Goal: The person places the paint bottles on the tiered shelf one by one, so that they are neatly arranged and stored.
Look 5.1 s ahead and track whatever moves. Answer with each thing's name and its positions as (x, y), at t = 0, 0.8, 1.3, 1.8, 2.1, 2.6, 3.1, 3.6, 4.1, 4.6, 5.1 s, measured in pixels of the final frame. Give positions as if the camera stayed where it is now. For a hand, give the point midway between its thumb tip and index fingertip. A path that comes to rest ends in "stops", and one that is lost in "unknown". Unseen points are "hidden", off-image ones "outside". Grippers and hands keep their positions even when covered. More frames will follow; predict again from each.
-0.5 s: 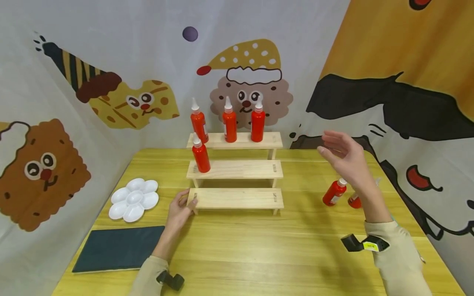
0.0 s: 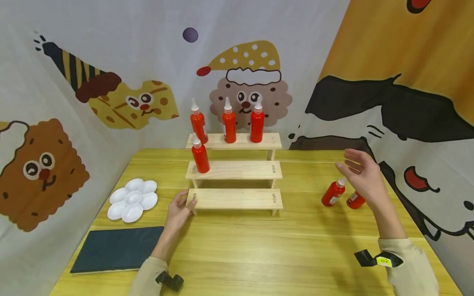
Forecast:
red paint bottle with white nozzle: (333, 193) (333, 193) (333, 193) (331, 186) (327, 178) (311, 165) (281, 154) (254, 151) (236, 152) (228, 154) (228, 156)
right hand: (345, 157) (336, 185) (336, 189) (335, 184) (331, 174) (314, 160) (284, 147) (254, 145) (234, 146) (224, 149) (225, 150)

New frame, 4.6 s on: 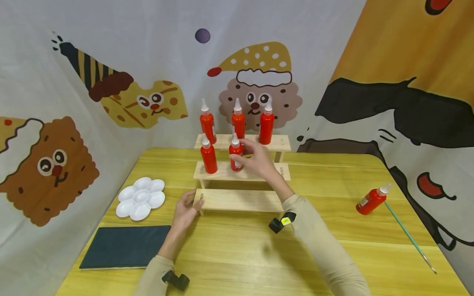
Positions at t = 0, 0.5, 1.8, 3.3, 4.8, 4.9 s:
red paint bottle with white nozzle: (372, 201) (372, 201) (372, 201) (372, 201) (350, 163) (347, 158)
right hand: (233, 150) (234, 151) (313, 148) (380, 193) (356, 157) (352, 152)

